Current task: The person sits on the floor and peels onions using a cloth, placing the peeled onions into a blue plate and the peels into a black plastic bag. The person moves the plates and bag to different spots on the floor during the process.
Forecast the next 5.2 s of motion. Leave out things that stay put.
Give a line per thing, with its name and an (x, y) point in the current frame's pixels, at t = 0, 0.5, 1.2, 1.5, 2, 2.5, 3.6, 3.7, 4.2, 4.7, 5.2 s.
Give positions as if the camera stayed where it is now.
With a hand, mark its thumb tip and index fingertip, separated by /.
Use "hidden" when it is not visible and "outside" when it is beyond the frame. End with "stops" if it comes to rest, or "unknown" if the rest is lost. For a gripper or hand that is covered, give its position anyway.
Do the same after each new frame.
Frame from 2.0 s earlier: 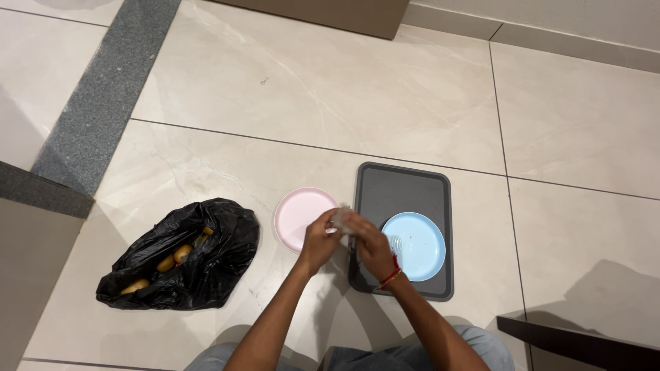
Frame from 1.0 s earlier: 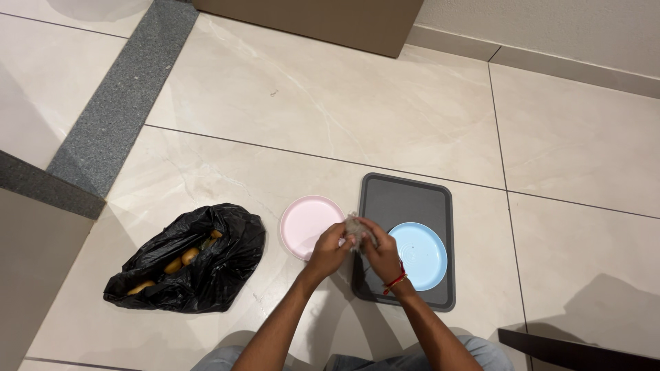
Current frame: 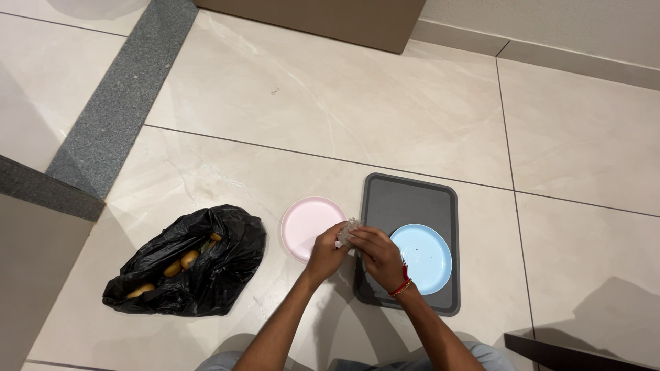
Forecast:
small gray cloth: (348, 233) (359, 229) (360, 232) (361, 233) (359, 233) (359, 230) (362, 231) (364, 229) (361, 223) (364, 228) (358, 227)
small pinkish onion: (354, 238) (355, 237) (353, 233) (352, 226) (352, 226) (348, 226) (354, 225) (357, 225) (352, 222) (358, 224) (349, 224)
left hand: (352, 242)/(352, 223) (356, 242)/(353, 224) (354, 235)/(353, 219) (351, 228)/(351, 212) (349, 227)/(347, 217) (353, 228)/(346, 218) stops
right hand: (362, 245)/(353, 235) (369, 236)/(357, 225) (365, 236)/(361, 223) (363, 235)/(361, 221) (366, 238)/(363, 223) (365, 237)/(363, 224) (370, 233)/(366, 220) (371, 230)/(367, 216) (369, 230)/(364, 217) (371, 230)/(368, 215) (366, 232)/(365, 215)

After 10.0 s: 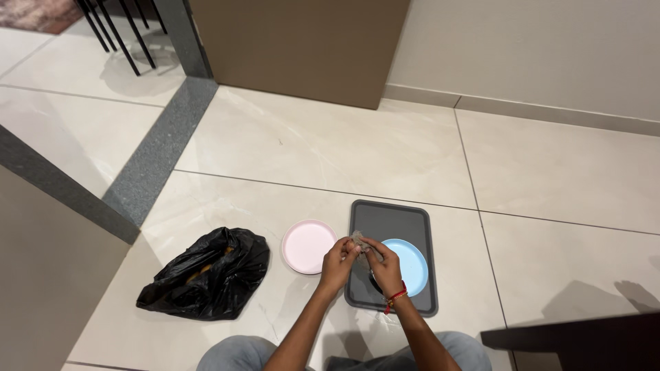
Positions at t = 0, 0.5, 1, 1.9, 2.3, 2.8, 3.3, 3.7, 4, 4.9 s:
small pinkish onion: (351, 246) (359, 251) (346, 242) (344, 238) (341, 237) (349, 243) (342, 239) (345, 241) (343, 239) (348, 245)
right hand: (366, 249)/(361, 238) (374, 260)/(371, 245) (361, 251)/(356, 238) stops

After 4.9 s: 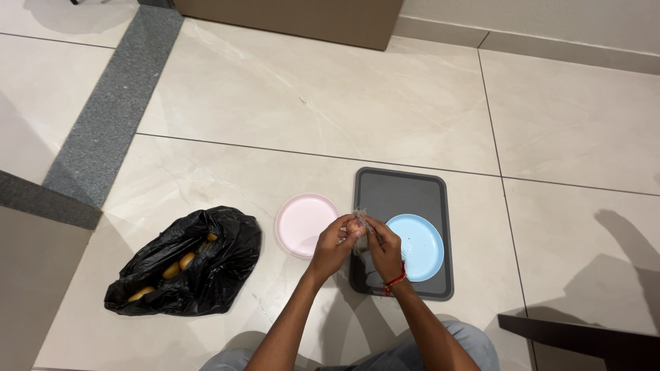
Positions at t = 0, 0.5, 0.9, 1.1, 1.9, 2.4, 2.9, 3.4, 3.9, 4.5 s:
blue plate: (411, 247) (411, 247) (411, 247) (411, 247) (411, 247) (411, 247) (411, 247) (411, 247) (411, 247) (396, 232)
small gray cloth: (362, 225) (355, 224) (352, 223) (357, 221) (355, 222) (360, 219) (356, 222) (385, 228) (444, 246) (430, 249)
small pinkish onion: (354, 227) (347, 230) (345, 229) (349, 228) (348, 226) (353, 225) (346, 224) (326, 225) hidden hidden
left hand: (358, 231)/(352, 215) (355, 232)/(346, 216) (354, 230)/(345, 216) (354, 230)/(347, 216) (354, 227)/(348, 215) (354, 226)/(350, 216) (353, 225)/(351, 215) (323, 219)/(333, 216) (220, 242)/(191, 240) (184, 284)/(135, 275)
right hand: (369, 229)/(363, 215) (365, 232)/(357, 220) (366, 231)/(356, 220) (365, 227)/(357, 217) (364, 231)/(360, 220) (367, 228)/(364, 218) (366, 231)/(359, 220) (392, 224)/(386, 225) (440, 230)/(451, 226) (421, 229)/(421, 224)

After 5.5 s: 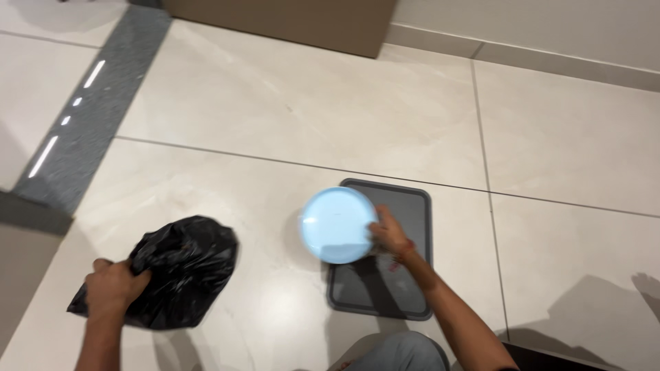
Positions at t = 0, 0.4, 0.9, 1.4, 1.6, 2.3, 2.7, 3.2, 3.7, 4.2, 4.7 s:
black plastic bag of vegetables: (175, 273) (174, 270) (253, 202) (291, 131) (319, 103) (532, 172) outside outside outside outside outside
blue plate: (339, 225) (405, 251) (418, 231) (482, 167) (478, 163) (535, 345) outside outside outside (480, 361) (480, 361)
dark gray tray: (381, 249) (381, 249) (405, 223) (481, 153) (480, 144) (556, 329) outside outside outside (471, 363) (471, 363)
small gray cloth: (375, 245) (429, 289) (453, 243) (510, 199) (493, 203) outside outside outside outside outside outside
left hand: (152, 274)/(133, 267) (144, 247)/(137, 245) (213, 187)/(219, 178) (279, 106)/(282, 98) (338, 84)/(340, 77) (544, 164)/(551, 164) outside outside outside outside outside
right hand: (371, 225)/(373, 214) (428, 262)/(434, 258) (443, 227)/(439, 224) (509, 184)/(507, 178) (497, 183)/(498, 181) outside outside outside outside outside outside

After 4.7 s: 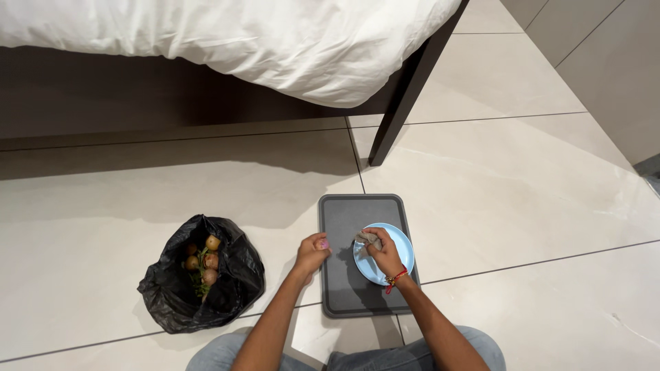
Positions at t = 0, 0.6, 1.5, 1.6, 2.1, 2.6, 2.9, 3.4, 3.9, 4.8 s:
pink plate: hidden hidden hidden hidden hidden hidden (382, 251) (413, 265) (438, 253) (364, 263)
blue plate: (384, 254) (396, 266) (393, 278) (392, 277) (394, 272) (384, 255) (318, 233) (308, 237) (311, 245) (300, 252)
dark gray tray: (368, 255) (379, 267) (378, 277) (378, 276) (383, 267) (383, 267) (383, 267) (399, 268) (437, 277) (443, 281)
small gray cloth: (367, 239) (416, 254) (424, 273) (423, 272) (427, 262) (420, 259) (416, 258) (443, 270) (474, 258) (401, 260)
small pinkish onion: (322, 244) (330, 255) (329, 265) hidden hidden hidden hidden hidden hidden hidden
left hand: (333, 249)/(327, 234) (339, 252)/(331, 252) (336, 265)/(337, 263) (340, 271)/(341, 272) (367, 272)/(360, 275) (351, 255)/(347, 263) (295, 238)/(290, 244) (286, 247)/(280, 250) (288, 249)/(282, 249) (321, 258)/(316, 246)
right hand: (368, 245)/(364, 232) (412, 258)/(415, 246) (422, 275)/(427, 271) (422, 274)/(426, 271) (423, 264)/(428, 265) (412, 260)/(417, 258) (409, 262)/(417, 256) (438, 269)/(445, 265) (467, 259)/(471, 252) (399, 244)/(401, 245)

